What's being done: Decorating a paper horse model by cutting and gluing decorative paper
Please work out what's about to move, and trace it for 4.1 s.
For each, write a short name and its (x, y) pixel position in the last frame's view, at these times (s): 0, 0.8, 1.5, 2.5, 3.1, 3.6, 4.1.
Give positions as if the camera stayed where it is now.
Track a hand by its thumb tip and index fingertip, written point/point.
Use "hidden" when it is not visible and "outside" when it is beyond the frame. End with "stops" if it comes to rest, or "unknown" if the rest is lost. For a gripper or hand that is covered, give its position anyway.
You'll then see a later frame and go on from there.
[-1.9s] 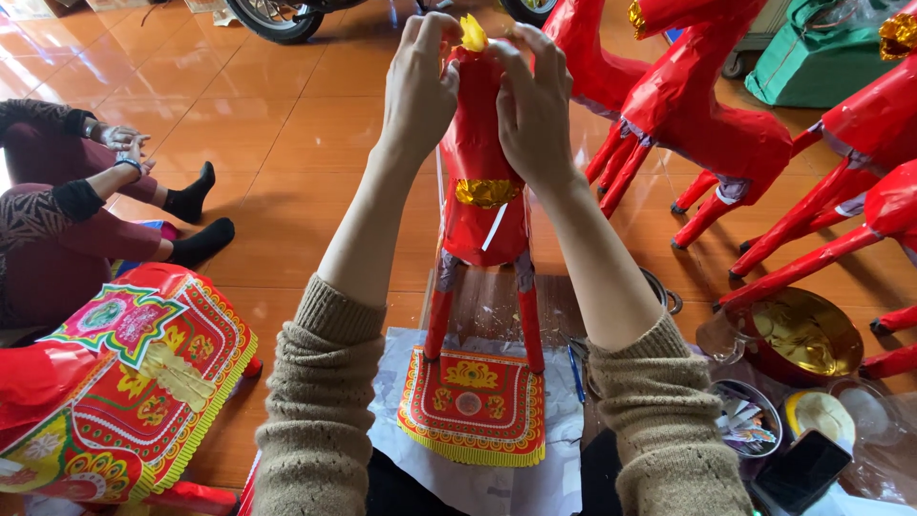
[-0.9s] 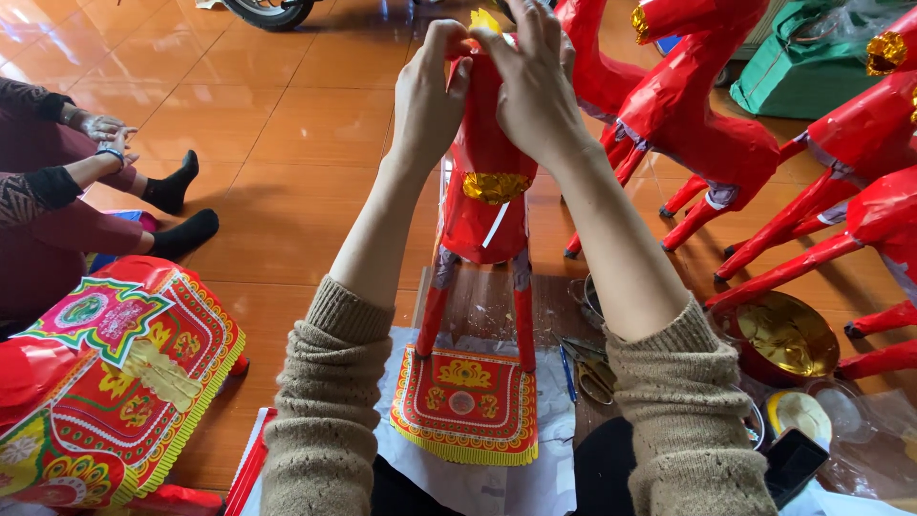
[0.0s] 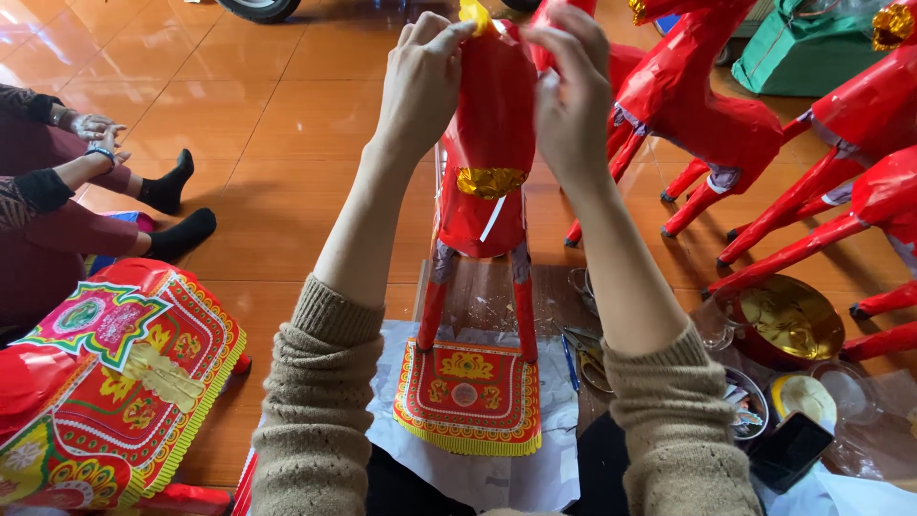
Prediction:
red paper horse with yellow tuft: (484, 186) (480, 185) (476, 186) (476, 184) (476, 181) (466, 178) (456, 174)
thin glue brush: hidden (630, 297) (648, 176) (540, 86) (661, 115) (609, 290) (596, 281)
left hand: (452, 55)/(471, 20) (450, 46)/(473, 25) (437, 41)/(460, 20) (433, 39)/(461, 24) (465, 53)/(467, 20) unknown
right hand: (549, 84)/(522, 34) (634, 313)/(636, 312) (692, 250)/(697, 226) (604, 125)/(590, 110) (712, 188)/(708, 162) (626, 312)/(626, 303) (591, 307)/(599, 285)

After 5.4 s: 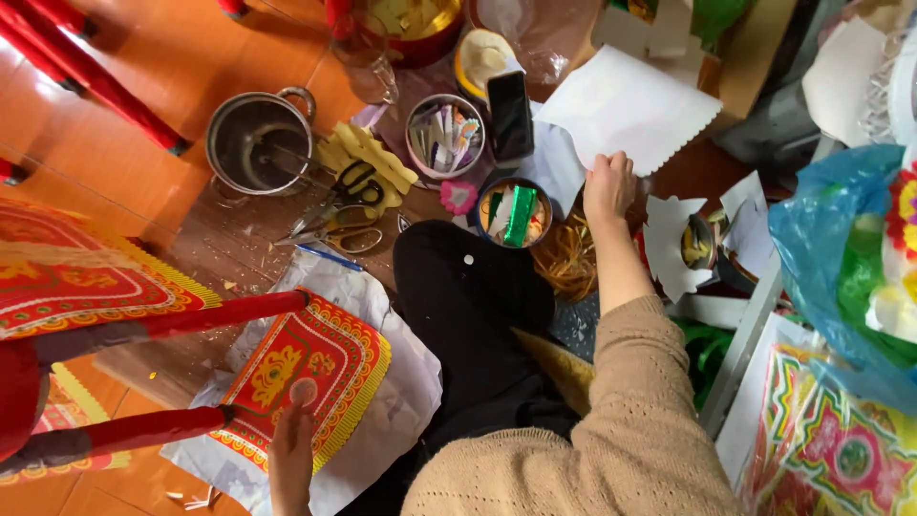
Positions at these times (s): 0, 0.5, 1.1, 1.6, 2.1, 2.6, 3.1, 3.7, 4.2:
thin glue brush: hidden hidden hidden (272, 162) (274, 176) (341, 327) (315, 324) (280, 427) (261, 456)
curved decorative paper with white back: (630, 109) (629, 108) (263, 374) (250, 440) (240, 436) (226, 456) (237, 467) (228, 486) (206, 500)
left hand: (306, 422)/(305, 405) (310, 430)/(305, 413) (315, 408)/(309, 373) (302, 431)/(291, 424) (298, 434)/(287, 426) (311, 444)/(266, 443) (320, 444)/(285, 430) (319, 445)/(288, 434) (306, 451)/(282, 438)
right hand: (589, 169)/(598, 167) (598, 159)/(601, 166) (332, 377)/(331, 368) (290, 181)/(297, 182) (315, 182)/(309, 179) (370, 316)/(368, 315) (353, 332)/(341, 324) (315, 420)/(306, 412) (279, 446)/(299, 432)

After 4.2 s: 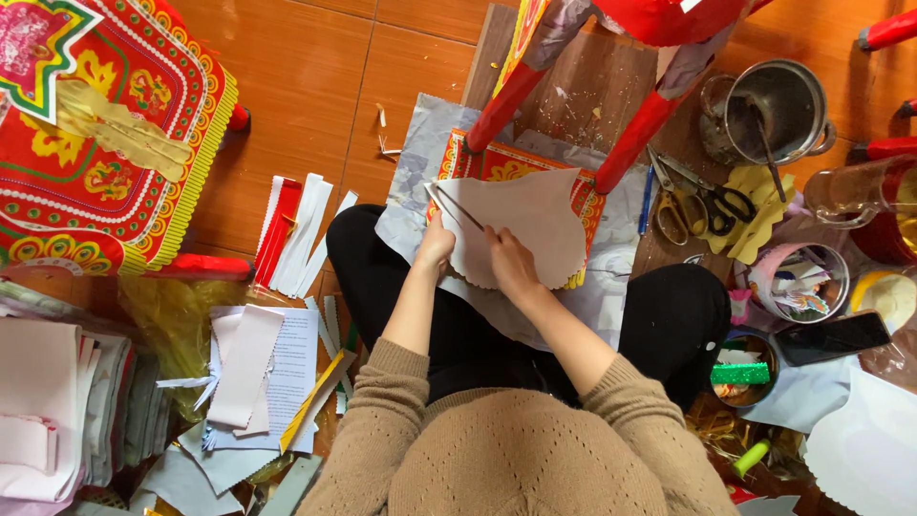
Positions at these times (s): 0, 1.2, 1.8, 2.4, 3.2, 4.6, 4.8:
thin glue brush: (461, 209) (544, 277) (628, 209) (682, 236) hidden hidden hidden
curved decorative paper with white back: (516, 222) (516, 223) (513, 222) (518, 220) (520, 238) (629, 115) (631, 74)
left hand: (451, 240)/(445, 207) (459, 227)/(451, 196) (455, 237)/(451, 198) (463, 228)/(452, 190) (498, 248)/(515, 202) outside outside
right hand: (489, 231)/(489, 238) (580, 305)/(570, 291) (650, 225)/(641, 224) (701, 241)/(703, 237) (523, 202)/(540, 184) (802, 53)/(804, 47) outside

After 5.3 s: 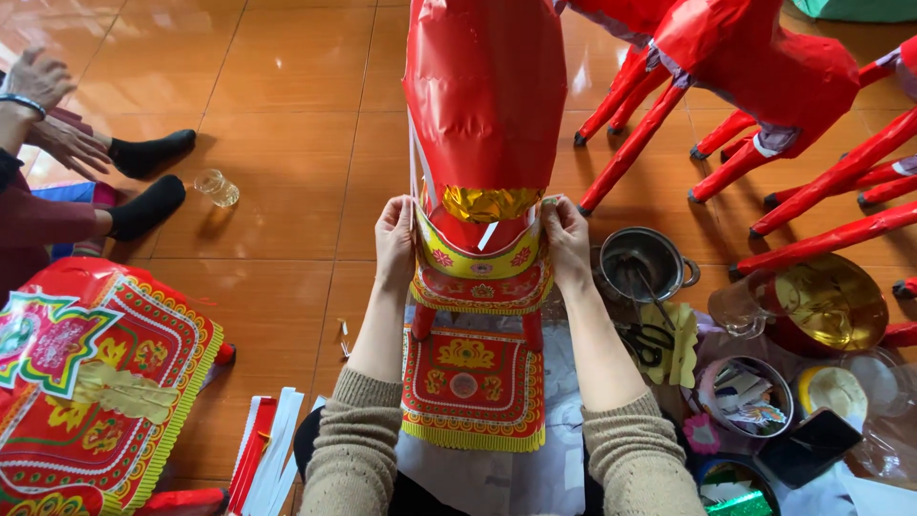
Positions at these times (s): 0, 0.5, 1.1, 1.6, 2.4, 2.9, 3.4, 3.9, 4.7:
red paper horse with yellow tuft: (484, 179) (484, 179) (484, 179) (484, 179) (484, 179) (484, 179) (484, 179) (497, 186) (489, 200)
curved decorative paper with white back: (483, 275) (473, 263) (468, 269) (473, 281) (469, 281) (467, 284) (470, 279) (485, 295) (485, 295)
left hand: (410, 197)/(416, 200) (416, 178)/(419, 185) (415, 187)/(421, 184) (416, 192)/(419, 191) (380, 256)/(389, 238) (398, 261)/(416, 243) (405, 279)/(419, 263) (438, 317)/(426, 286) (431, 165)/(431, 158)
right hand: (543, 198)/(540, 216) (531, 185)/(528, 196) (524, 192)/(512, 179) (520, 207)/(525, 193) (559, 258)/(552, 245) (531, 282)/(520, 253) (540, 277)/(530, 251) (523, 326)/(550, 292) (548, 207)/(554, 182)

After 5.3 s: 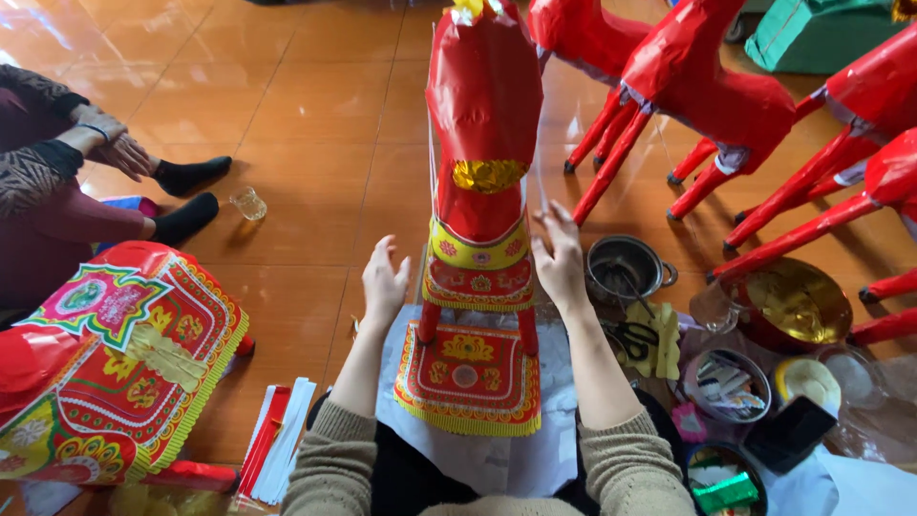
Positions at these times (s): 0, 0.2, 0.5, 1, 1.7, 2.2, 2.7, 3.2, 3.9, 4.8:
thin glue brush: hidden hidden hidden (590, 323) (606, 277) (626, 202) (599, 156) (578, 178) (571, 91) (496, 130)
left hand: (409, 263)/(394, 237) (399, 313)/(385, 290) (471, 311)/(466, 272) (536, 213)/(519, 177) (441, 353)/(450, 349) (467, 152)/(427, 136) (483, 149)/(446, 119) (484, 161)/(471, 138) (480, 159)/(457, 127) (485, 161)/(484, 142)
right hand: (534, 235)/(536, 214) (550, 291)/(549, 281) (572, 300)/(565, 293) (593, 327)/(587, 321) (610, 297)/(607, 291) (668, 257)/(649, 236) (645, 212)/(633, 193) (618, 209)/(614, 193) (623, 150)/(608, 134) (572, 96)/(574, 106)

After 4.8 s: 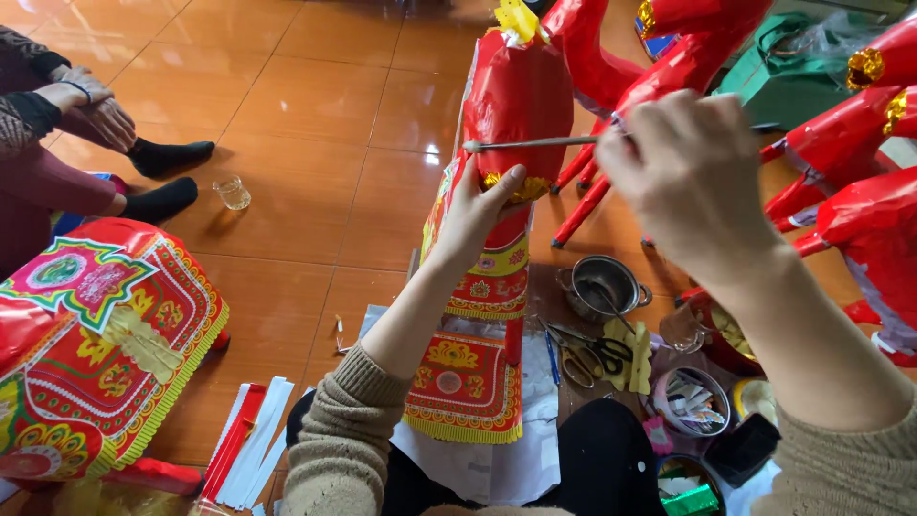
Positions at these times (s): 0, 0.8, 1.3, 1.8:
thin glue brush: (542, 142) (654, 264) (617, 299) hidden
left hand: (515, 172)/(510, 156) (480, 227)/(467, 182) (347, 377)/(351, 365) (244, 480)/(233, 471)
right hand: (618, 119)/(620, 128) (661, 270)/(658, 267) (607, 324)/(612, 309) (621, 381)/(625, 362)

